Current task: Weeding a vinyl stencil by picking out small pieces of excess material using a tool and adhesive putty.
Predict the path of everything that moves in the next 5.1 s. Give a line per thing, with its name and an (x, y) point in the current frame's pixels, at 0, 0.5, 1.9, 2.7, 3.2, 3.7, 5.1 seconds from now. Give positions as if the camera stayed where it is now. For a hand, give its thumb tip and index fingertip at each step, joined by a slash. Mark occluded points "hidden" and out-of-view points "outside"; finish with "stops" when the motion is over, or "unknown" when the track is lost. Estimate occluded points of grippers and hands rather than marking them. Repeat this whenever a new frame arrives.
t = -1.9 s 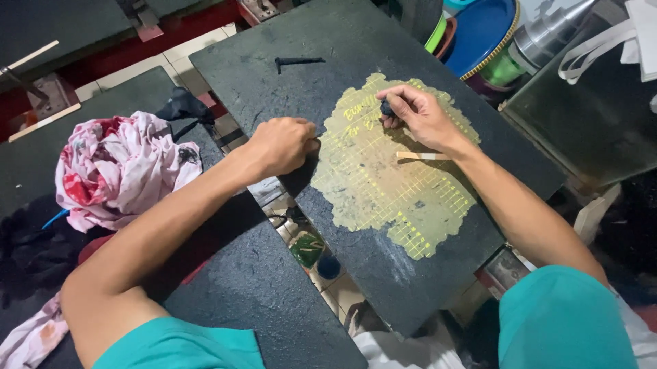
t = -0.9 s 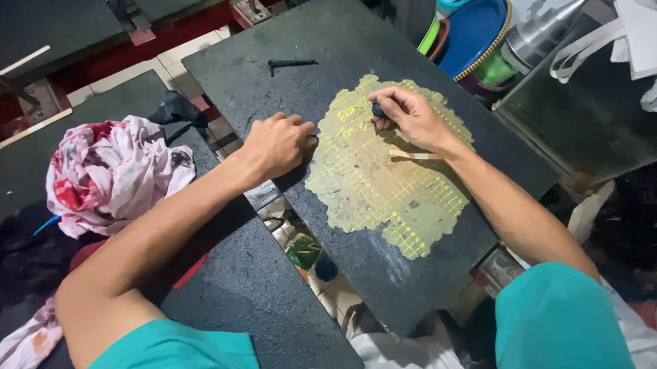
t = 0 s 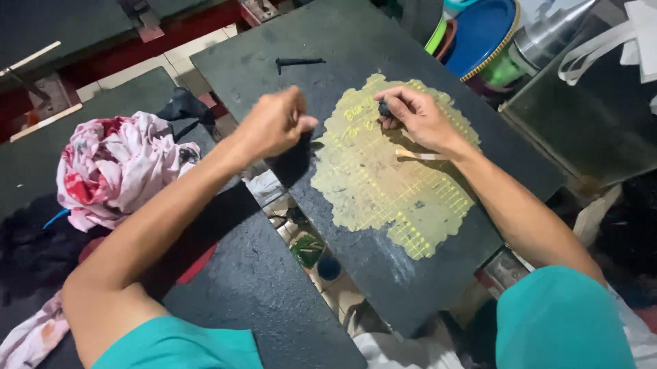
black putty ball: (385, 109) (384, 111) (382, 110) (384, 111) (384, 110) (380, 100) (397, 80)
left hand: (316, 130)/(301, 121) (311, 154)/(308, 150) (280, 96)/(262, 100) (311, 129)/(310, 132) (311, 119)/(306, 120) (365, 90)/(362, 83) (387, 73)/(405, 65)
right hand: (389, 98)/(376, 97) (387, 100)/(376, 100) (386, 104)/(373, 102) (386, 99)/(375, 100) (387, 99)/(375, 98) (382, 99)/(375, 76) (392, 88)/(398, 63)

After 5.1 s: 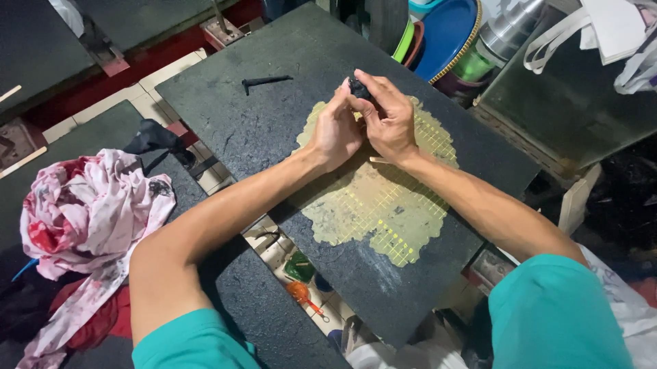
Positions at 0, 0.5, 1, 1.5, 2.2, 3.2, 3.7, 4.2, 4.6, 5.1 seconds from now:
black putty ball: (358, 88) (348, 102) (340, 112) (364, 87) (377, 79) (383, 70) (387, 122) (397, 187) stops
left hand: (348, 82)/(366, 72) (337, 97)/(337, 65) (329, 103)/(334, 75) (316, 75)/(323, 73) (294, 147)/(301, 143) (287, 201)/(306, 168) (307, 240)/(317, 228) (314, 221)/(308, 226) (299, 227)/(298, 232) (310, 228)/(311, 236)
right hand: (353, 97)/(355, 72) (351, 105)/(353, 78) (349, 113)/(337, 103) (351, 105)/(356, 68) (368, 89)/(373, 68) (376, 79)/(379, 59) (392, 123)/(380, 100) (397, 206)/(388, 181) (396, 204)/(372, 178) (399, 203)/(391, 183)

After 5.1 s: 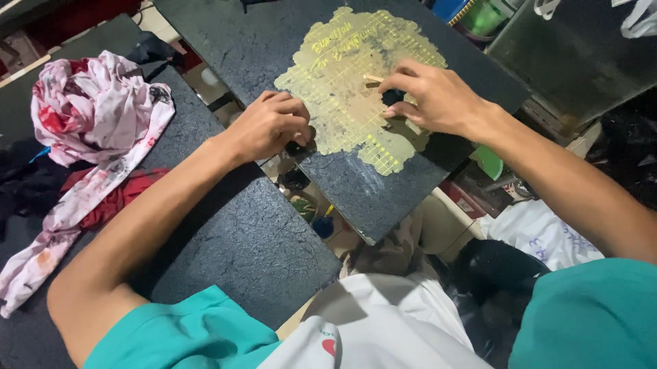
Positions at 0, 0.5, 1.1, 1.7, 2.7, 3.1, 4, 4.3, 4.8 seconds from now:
black putty ball: (392, 97) (413, 120) (415, 123) (380, 121) (364, 119) (362, 118) (401, 102) (413, 113) (384, 106)
left hand: (303, 136)/(304, 142) (293, 136)/(292, 143) (310, 142)/(299, 144) (310, 118)/(328, 118) (336, 97)/(364, 126) (355, 120)/(366, 130) (291, 131)/(302, 114) (301, 136)/(302, 132) (298, 130)/(296, 133)
right hand: (389, 112)/(383, 91) (408, 129)/(399, 111) (412, 134)/(406, 113) (378, 133)/(376, 105) (363, 130)/(358, 102) (362, 128)/(357, 103) (404, 107)/(399, 87) (387, 105)/(393, 84) (388, 73)/(383, 63)

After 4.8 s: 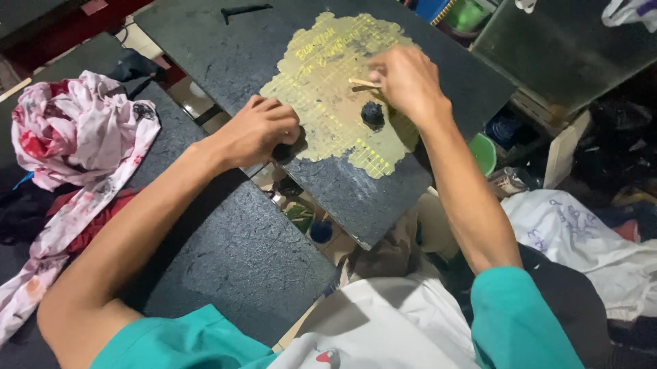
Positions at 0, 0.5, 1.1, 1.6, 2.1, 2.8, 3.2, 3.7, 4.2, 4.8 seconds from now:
bent wooden stick: (366, 83) (349, 108) (398, 87) (397, 93) (397, 93) (420, 104) stops
left hand: (287, 139)/(286, 143) (300, 170)/(299, 162) (294, 137)/(292, 141) (293, 132)/(287, 140) (298, 144)/(293, 146) (300, 146)/(287, 143) (286, 141)/(288, 143) (296, 145)/(284, 147) (290, 142)/(296, 139) (291, 140)/(287, 145)
right hand: (374, 76)/(369, 66) (354, 114)/(346, 106) (411, 95)/(408, 88) (406, 99)/(406, 99) (404, 103)/(405, 99) (372, 126)/(361, 125) (323, 151)/(313, 149) (320, 149)/(312, 149) (311, 162)/(304, 158) (319, 159)/(311, 155)

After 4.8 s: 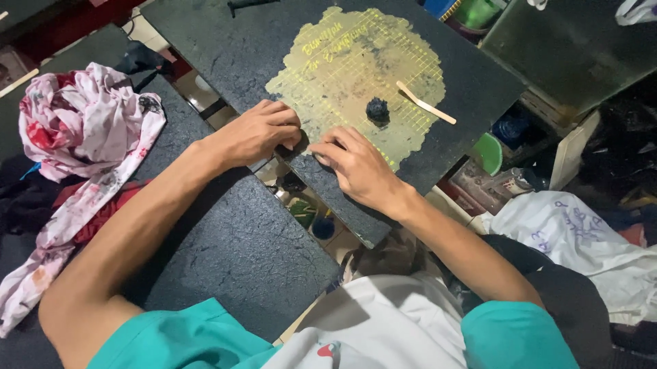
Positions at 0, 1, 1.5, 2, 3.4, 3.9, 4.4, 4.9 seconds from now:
black putty ball: (377, 110) (377, 110) (377, 110) (377, 110) (377, 113) (374, 98) (408, 24) (405, 36)
left hand: (295, 138)/(291, 142) (294, 141)/(289, 143) (292, 140)/(290, 142) (279, 137)/(282, 140) (385, 134)/(375, 83) (376, 107)/(385, 84) (361, 48)/(370, 39) (355, 39)/(358, 41)
right hand: (323, 157)/(315, 153) (333, 149)/(315, 145) (333, 150)/(314, 144) (336, 148)/(316, 143) (385, 100)/(391, 103) (377, 96)/(386, 93) (390, 26)/(407, 19) (413, 16)/(420, 40)

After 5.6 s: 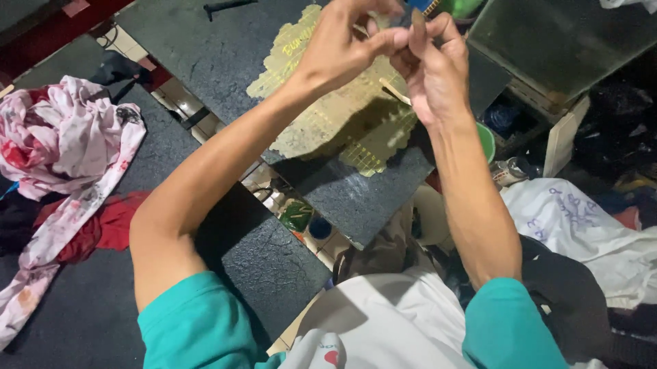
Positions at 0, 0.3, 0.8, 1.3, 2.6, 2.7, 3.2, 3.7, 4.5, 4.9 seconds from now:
black putty ball: (403, 41) (387, 60) (387, 85) (393, 95) (419, 155) (434, 167) hidden hidden hidden hidden
left hand: (410, 35)/(400, 17) (395, 64)/(374, 51) (383, 95)/(384, 73) (370, 94)/(396, 82) (351, 245)/(365, 174) (349, 247)/(362, 180) (338, 188)/(361, 175) (339, 183)/(354, 174) stops
right hand: (414, 30)/(427, 42) (393, 67)/(397, 58) (414, 68)/(397, 83) (393, 105)/(408, 93) (411, 165)/(398, 143) (405, 167)/(401, 152) (352, 257)/(367, 223) (358, 232)/(370, 224) (366, 227)/(367, 238) (368, 226)/(368, 241)

